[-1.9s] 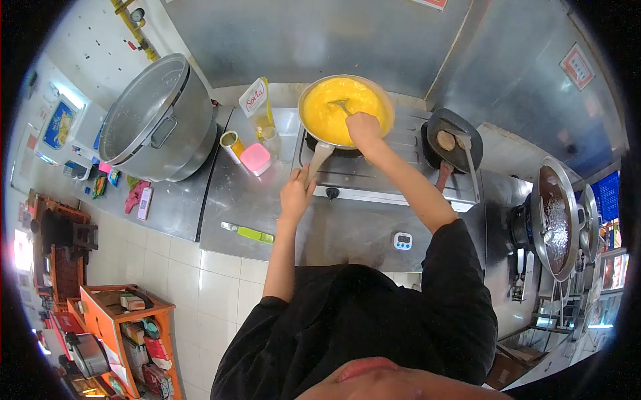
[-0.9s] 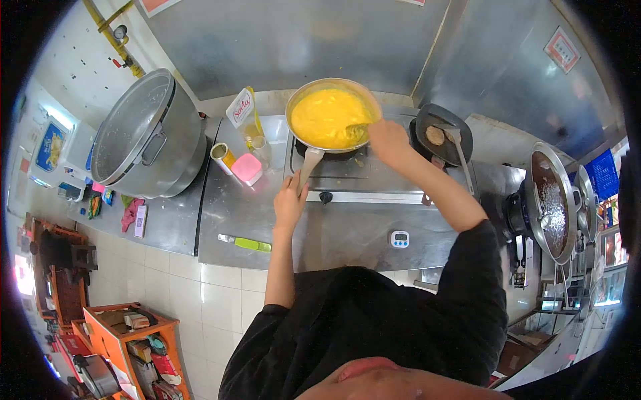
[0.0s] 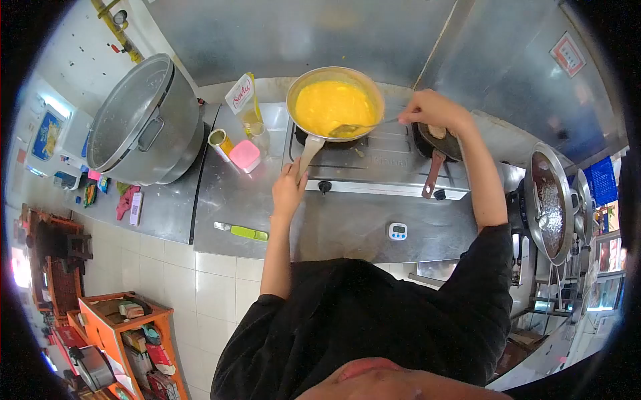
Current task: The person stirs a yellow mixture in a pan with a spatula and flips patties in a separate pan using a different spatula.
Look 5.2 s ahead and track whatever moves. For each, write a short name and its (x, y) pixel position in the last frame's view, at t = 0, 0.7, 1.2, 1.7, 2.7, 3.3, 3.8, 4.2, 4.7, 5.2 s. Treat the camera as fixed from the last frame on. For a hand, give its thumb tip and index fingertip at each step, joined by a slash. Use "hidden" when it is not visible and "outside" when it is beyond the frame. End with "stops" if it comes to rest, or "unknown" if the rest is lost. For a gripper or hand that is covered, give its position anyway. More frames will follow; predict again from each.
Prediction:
small metal stirring spatula: (366, 126) (312, 104) (346, 117) (373, 135) (361, 102) (325, 115) (332, 110) (357, 136) (362, 122) (331, 117)
right hand: (402, 117)/(405, 111) (302, 120)/(307, 125) (358, 134)/(359, 135) (401, 130)/(401, 129) (406, 79)/(388, 78) (351, 132)/(351, 128) (326, 130)/(327, 131) (390, 139)/(387, 137) (378, 122)/(378, 122) (352, 122)/(354, 123)

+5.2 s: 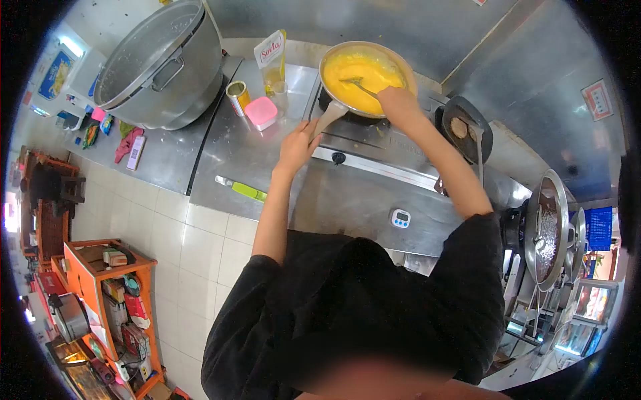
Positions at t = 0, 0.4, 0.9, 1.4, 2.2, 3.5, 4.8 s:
small metal stirring spatula: (365, 89) (398, 106) (373, 80) (393, 111) (377, 74) (352, 98) (352, 98)
grey slotted turner: (479, 149) (479, 149) (479, 149) (479, 149) (479, 149) (508, 145) (501, 146)
left hand: (320, 134)/(317, 117) (320, 134)/(316, 117) (320, 133)/(317, 115) (322, 133)/(319, 116) (326, 134)/(325, 117) (444, 188)/(449, 178) (435, 200)/(439, 209)
right hand: (385, 99)/(386, 100) (447, 109)/(441, 103) (385, 96)/(385, 97) (431, 121)/(423, 117) (380, 86)/(379, 89) (510, 171)/(519, 159) (507, 155)/(506, 154)

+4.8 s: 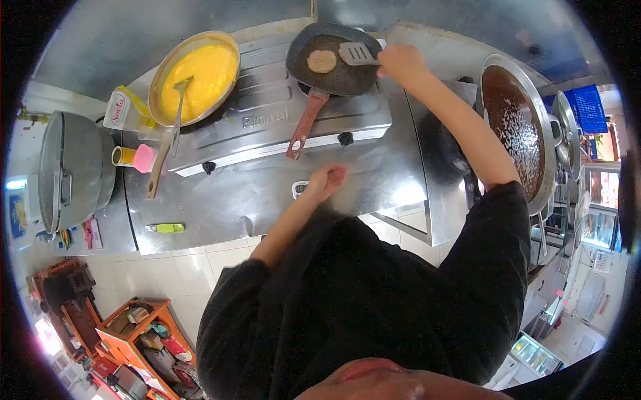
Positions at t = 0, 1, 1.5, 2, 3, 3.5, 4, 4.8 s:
grey slotted turner: (367, 57) (364, 55) (358, 58) (358, 61) (308, 76) (307, 81) (337, 92) (324, 67)
round brown patty: (322, 61) (322, 61) (322, 61) (322, 61) (322, 61) (322, 61) (322, 61) (311, 48)
left hand: (329, 157)/(340, 164) (307, 138)/(293, 122) (309, 135)/(298, 128) (309, 136)/(297, 133) (310, 137)/(298, 139) (311, 138)/(299, 139) (310, 137)/(297, 139) (306, 139)/(294, 141)
right hand: (390, 62)/(391, 62) (392, 61)/(392, 59) (386, 66)/(387, 66) (391, 70)/(392, 68) (347, 80)/(349, 81) (348, 79)/(350, 82) (393, 67)/(394, 57) (379, 51)/(385, 46)

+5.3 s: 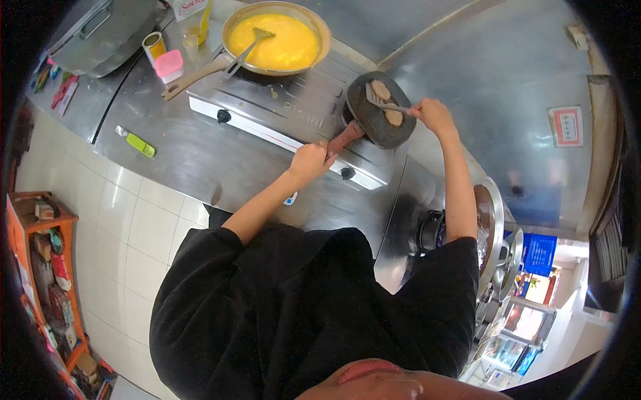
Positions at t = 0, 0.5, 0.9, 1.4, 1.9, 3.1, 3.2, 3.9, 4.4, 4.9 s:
grey slotted turner: (390, 106) (408, 105) (412, 108) (407, 100) (422, 97) (402, 113) (403, 114) (414, 124) (400, 132) (404, 168)
round brown patty: (381, 90) (388, 88) (384, 87) (377, 123) stops
left hand: (334, 154)/(322, 148) (333, 154)/(321, 147) (332, 153)/(320, 147) (336, 154)/(322, 148) (340, 155)/(327, 149) (346, 157)/(333, 152) (345, 157)/(332, 152) (347, 158)/(334, 153) (349, 165)/(338, 159) (347, 167)/(345, 152)
right hand: (410, 110)/(417, 110) (437, 110)/(442, 118) (441, 112)/(445, 120) (435, 105)/(440, 103) (436, 112)/(437, 110) (413, 133)/(417, 124) (416, 142)/(421, 132) (425, 150)/(430, 144) (406, 153)/(406, 152) (390, 207)/(406, 200)

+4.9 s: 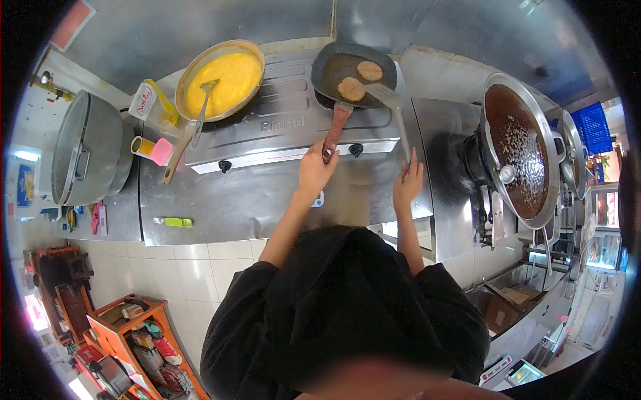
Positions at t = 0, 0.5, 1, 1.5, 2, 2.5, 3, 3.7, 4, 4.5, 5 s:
small metal stirring spatula: (203, 109) (203, 109) (203, 109) (209, 94) (196, 93) (227, 106) (220, 114) (230, 81) (210, 101) (226, 120) (227, 85)
grey slotted turner: (398, 115) (386, 129) (256, 120) stops
left hand: (336, 149)/(327, 137) (339, 150)/(330, 140) (302, 153)/(287, 137) (153, 175)/(150, 166) (174, 161)/(167, 150) (172, 166)/(165, 156) stops
right hand: (405, 161)/(415, 146) (379, 170)/(389, 157) (394, 159)/(400, 145) (196, 118)/(190, 93) (185, 95)/(190, 92) (221, 131)/(225, 120) (224, 121)/(223, 109) (222, 93)/(226, 94) (206, 114)/(209, 114) (221, 125)/(225, 125) (218, 104)/(222, 93)

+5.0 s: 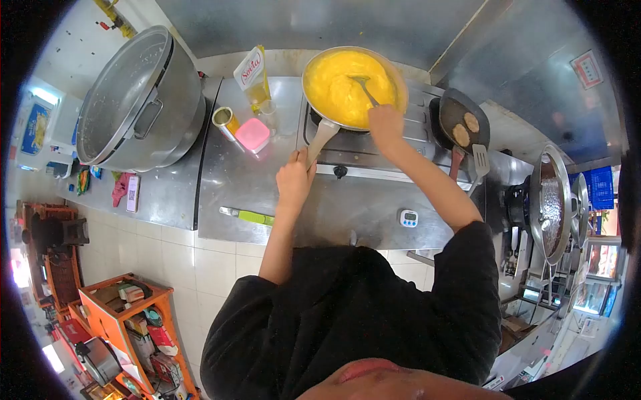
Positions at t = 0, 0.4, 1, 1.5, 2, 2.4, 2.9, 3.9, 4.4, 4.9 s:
small metal stirring spatula: (368, 93) (392, 124) (357, 91) (387, 117) (358, 120) (336, 85) (382, 79) (381, 76) (418, 114) (347, 95)
right hand: (381, 114)/(386, 105) (437, 147)/(437, 147) (366, 114)/(367, 115) (439, 123)/(425, 110) (405, 141)/(404, 139) (330, 118)/(330, 118) (399, 93)/(400, 94) (411, 100)/(400, 81) (461, 105)/(449, 98) (361, 118)/(362, 115)

